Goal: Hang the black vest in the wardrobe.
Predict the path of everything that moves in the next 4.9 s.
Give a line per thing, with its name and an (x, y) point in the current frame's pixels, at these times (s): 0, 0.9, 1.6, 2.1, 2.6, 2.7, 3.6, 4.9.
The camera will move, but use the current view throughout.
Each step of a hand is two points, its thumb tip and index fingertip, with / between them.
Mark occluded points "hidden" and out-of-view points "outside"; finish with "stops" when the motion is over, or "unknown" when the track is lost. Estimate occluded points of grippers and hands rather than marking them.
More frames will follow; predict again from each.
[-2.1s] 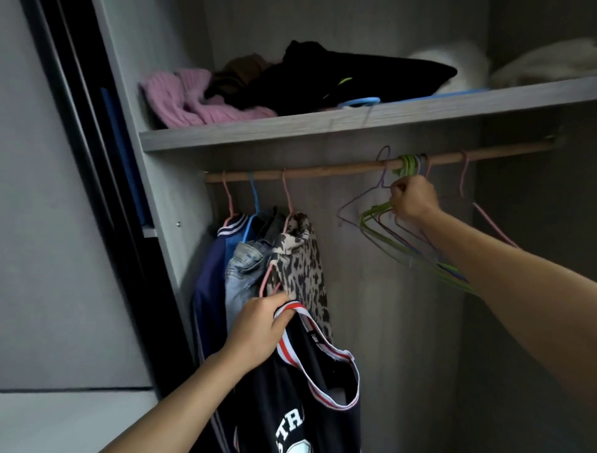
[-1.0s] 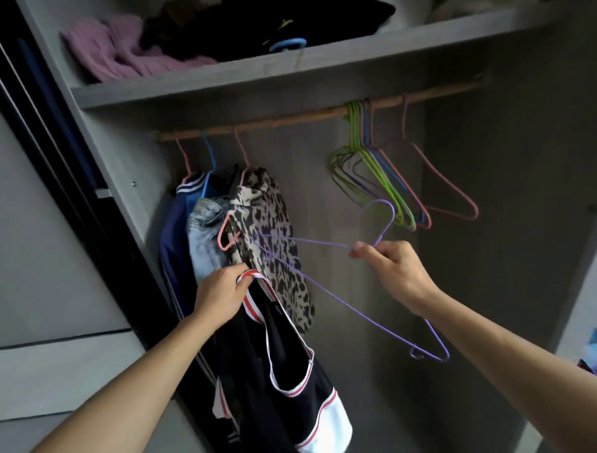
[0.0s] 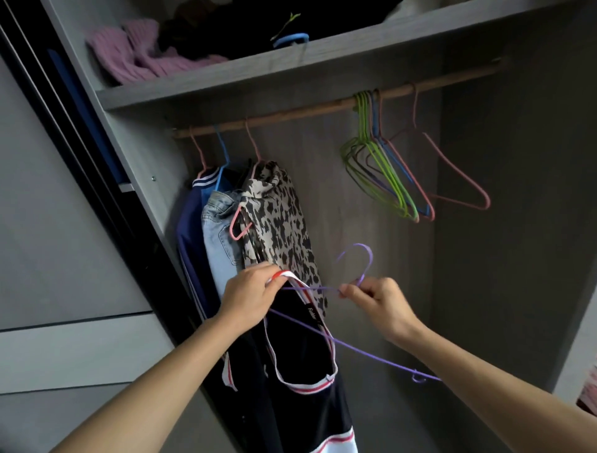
black number 23 jersey with striped trim: (294, 392) (285, 382) (273, 417) (241, 393) (254, 396) (256, 389) (291, 413) (316, 310)
purple hanger: (340, 313) (332, 311) (317, 339) (307, 339) (265, 322) (267, 316) (299, 306) (332, 188)
leopard print garment: (280, 224) (280, 224) (280, 224) (280, 224) (280, 224) (280, 224) (280, 224) (265, 284)
left hand: (286, 273)/(279, 288) (277, 269)/(268, 289) (302, 289)/(282, 299) (309, 301)/(258, 297) (232, 291)/(211, 311) (230, 287)/(211, 303) (281, 294)/(254, 296) (260, 228)/(264, 223)
right hand: (343, 284)/(347, 302) (331, 275)/(334, 292) (310, 288)/(314, 315) (274, 361)/(296, 368) (370, 338)/(359, 342) (368, 347)/(353, 346) (319, 290)/(312, 320) (344, 189)/(336, 192)

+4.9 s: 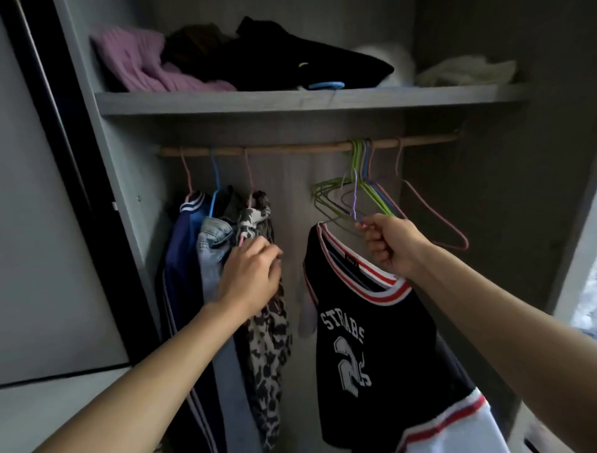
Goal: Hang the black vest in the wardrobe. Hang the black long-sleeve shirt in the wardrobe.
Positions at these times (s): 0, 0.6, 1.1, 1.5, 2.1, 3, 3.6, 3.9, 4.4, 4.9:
black number 23 jersey with striped trim: (373, 350) (301, 286) (303, 281) stops
purple hanger: (356, 224) (280, 183) (274, 201) stops
leopard print garment: (264, 322) (254, 283) (251, 305) (233, 261) stops
left hand: (276, 260)/(278, 255) (246, 221)/(244, 215) (256, 224)/(258, 225) (402, 307)/(397, 307) outside outside outside outside outside outside
right hand: (364, 226)/(361, 228) (279, 182)/(275, 182) (307, 219)/(308, 225) (474, 328)/(478, 332) outside outside outside outside outside outside

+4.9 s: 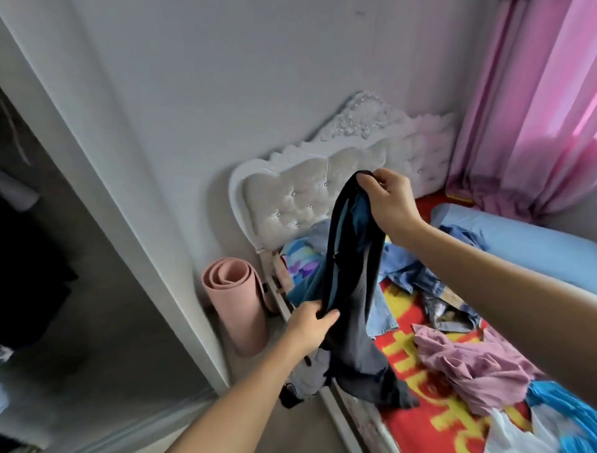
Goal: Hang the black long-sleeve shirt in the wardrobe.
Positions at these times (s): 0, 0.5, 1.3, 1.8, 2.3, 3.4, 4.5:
black long-sleeve shirt with blue sleeve: (350, 299) (221, 337) outside outside outside outside outside
left hand: (338, 308)/(335, 306) (112, 274)/(121, 296) outside outside outside outside outside
right hand: (359, 175)/(368, 193) (239, 229)/(245, 237) (18, 244)/(29, 262) outside outside outside outside

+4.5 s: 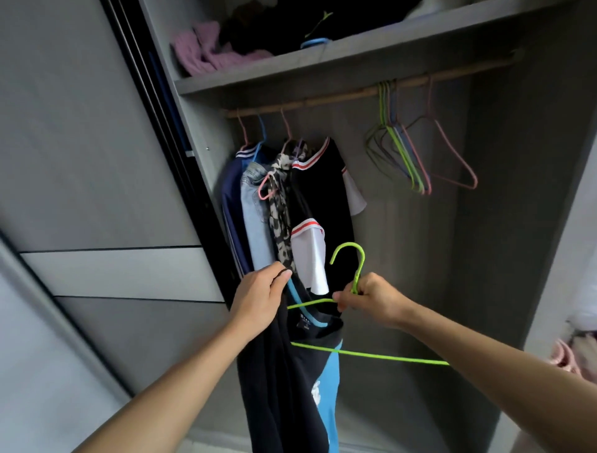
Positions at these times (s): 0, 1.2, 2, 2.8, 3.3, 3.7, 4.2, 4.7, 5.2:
black long-sleeve shirt with blue sleeve: (289, 383) (242, 376) (311, 371) (291, 373) (250, 384) (230, 378) (219, 390) (249, 381) (238, 377)
lime green hanger: (350, 322) (278, 324) (287, 288) (285, 288) (304, 275) (314, 261) (263, 273) (271, 295) (249, 287)
left hand: (286, 270)/(279, 286) (240, 258)/(227, 276) (294, 264)/(274, 286) (289, 269)/(280, 279) (241, 262)/(239, 275) (255, 255)/(256, 264) (235, 256)/(229, 276) (266, 252)/(244, 279) (249, 247)/(233, 272)
right hand: (333, 295)/(341, 313) (307, 342)/(319, 343) (414, 292)/(398, 278) (335, 291)/(349, 303) (358, 264)/(367, 274) (308, 327)/(308, 326) (344, 266)/(332, 278) (291, 342)/(293, 328) (265, 354)/(274, 335)

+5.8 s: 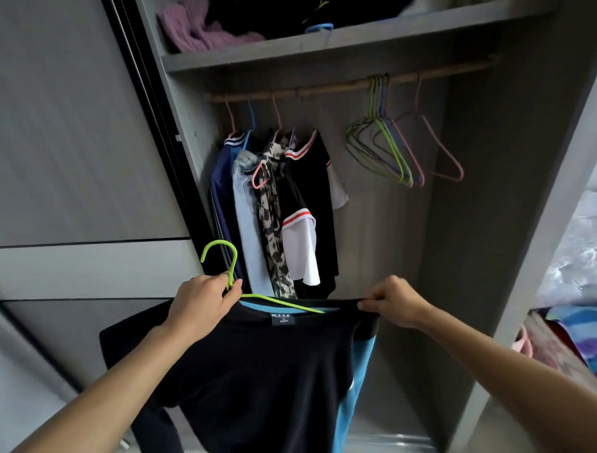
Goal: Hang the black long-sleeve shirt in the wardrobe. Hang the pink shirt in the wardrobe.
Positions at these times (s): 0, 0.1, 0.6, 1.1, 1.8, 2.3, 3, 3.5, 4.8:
black number 23 jersey with striped trim: (310, 210) (310, 210) (310, 210) (310, 210) (310, 210) (310, 192) (290, 186) (297, 221) (297, 221)
black long-sleeve shirt with blue sleeve: (266, 378) (265, 373) (308, 361) (346, 353) (390, 315) (383, 239) (321, 229) (346, 236) (346, 236)
lime green hanger: (238, 301) (247, 300) (290, 278) (333, 251) (397, 201) (361, 138) (327, 127) (333, 130) (333, 130)
left hand: (239, 281)/(221, 299) (248, 282)/(230, 302) (299, 263)/(288, 277) (281, 274)/(281, 281) (299, 240)/(301, 230) (298, 178)/(298, 166) (289, 166)/(292, 159) (332, 168)/(335, 165) outside
right hand: (359, 305)/(374, 311) (362, 287)/(372, 295) (343, 263)/(362, 283) (388, 225)/(415, 250) (432, 204)/(432, 219) (366, 145)/(364, 149) (321, 131)/(319, 136) (371, 163)/(368, 170) outside

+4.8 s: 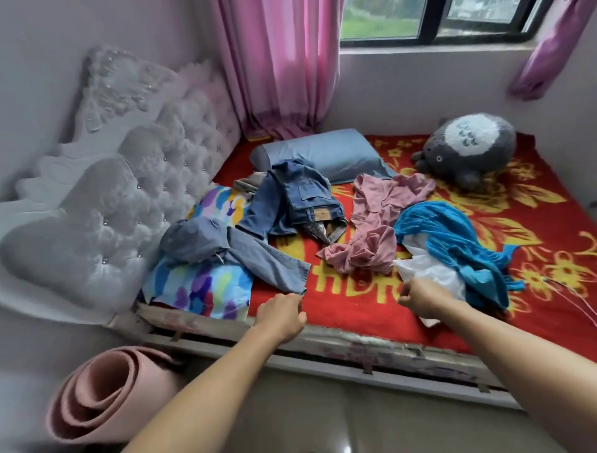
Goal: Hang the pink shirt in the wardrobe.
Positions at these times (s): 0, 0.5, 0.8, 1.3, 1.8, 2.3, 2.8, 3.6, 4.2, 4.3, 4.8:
pink button shirt: (378, 219) (378, 219) (374, 217) (384, 211) (416, 219) (426, 222) (419, 333) hidden hidden hidden hidden
left hand: (305, 310)/(301, 310) (314, 269)/(313, 272) (318, 269)/(317, 273) (327, 246)/(327, 249) (356, 221)/(352, 220) (412, 205)/(399, 212) (387, 354)/(375, 388) unknown
right hand: (401, 302)/(410, 309) (362, 251)/(361, 254) (337, 248)/(337, 245) (381, 225)/(383, 225) (436, 178)/(425, 182) (442, 135)/(441, 141) (352, 247)/(369, 239) unknown

